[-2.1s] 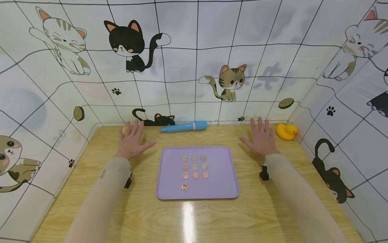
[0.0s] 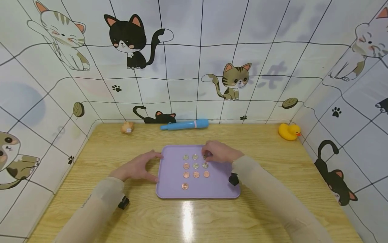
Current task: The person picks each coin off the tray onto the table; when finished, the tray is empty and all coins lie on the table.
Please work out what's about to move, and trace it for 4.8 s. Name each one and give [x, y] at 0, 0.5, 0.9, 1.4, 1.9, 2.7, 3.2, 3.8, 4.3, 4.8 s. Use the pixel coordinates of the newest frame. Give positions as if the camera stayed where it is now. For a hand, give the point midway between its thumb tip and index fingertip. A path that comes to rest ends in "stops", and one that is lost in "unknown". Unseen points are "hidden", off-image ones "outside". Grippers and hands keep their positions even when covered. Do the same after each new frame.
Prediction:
silver coin: [205, 157] [205, 157] [205, 158] [205, 158] [207, 158] [212, 157] [226, 154] [239, 153] stops
right hand: [207, 159] [208, 159] [209, 159] [208, 159] [209, 159] [213, 157] [229, 153] [242, 153] stops

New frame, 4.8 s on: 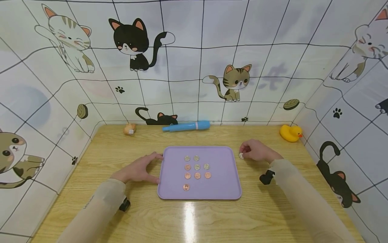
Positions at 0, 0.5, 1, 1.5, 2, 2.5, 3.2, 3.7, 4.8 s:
right hand: [244, 155] [244, 155] [240, 151] [219, 153] [206, 157] [198, 158] stops

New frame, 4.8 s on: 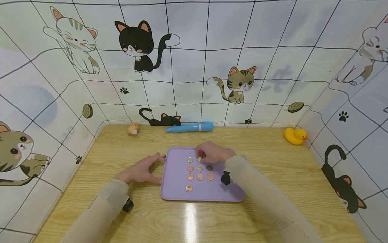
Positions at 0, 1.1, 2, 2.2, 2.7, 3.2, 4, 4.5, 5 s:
silver coin: [199, 159] [206, 158] [234, 153] [240, 153] [250, 157] stops
right hand: [202, 161] [207, 158] [236, 153] [243, 152] [251, 155] [253, 157] [252, 157] [252, 157] [247, 153]

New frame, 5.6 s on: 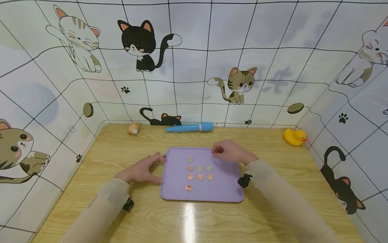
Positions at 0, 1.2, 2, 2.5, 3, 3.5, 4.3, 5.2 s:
silver coin: [190, 160] [190, 160] [190, 160] [190, 159] [191, 160] [191, 159] [190, 160] [200, 159]
right hand: [216, 155] [191, 160] [193, 160] [193, 160] [193, 160] [192, 160] [192, 160] [203, 159]

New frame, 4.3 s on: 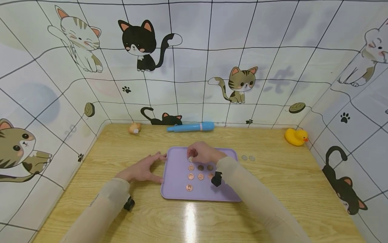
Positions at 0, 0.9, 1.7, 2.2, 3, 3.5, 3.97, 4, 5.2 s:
silver coin: [191, 159] [201, 159] [226, 154] [244, 153] [259, 158] [259, 158] [259, 159] [259, 159] hidden
right hand: [193, 159] [203, 158] [228, 153] [246, 151] [260, 157] [260, 157] [260, 158] [260, 158] [252, 154]

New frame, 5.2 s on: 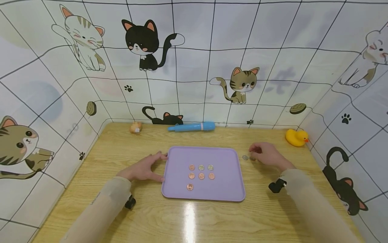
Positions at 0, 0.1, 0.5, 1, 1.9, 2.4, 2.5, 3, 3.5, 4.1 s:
right hand: [253, 154] [247, 154] [226, 162] [214, 165] [213, 168] [213, 168] [214, 168] [213, 168] [213, 167] [220, 163]

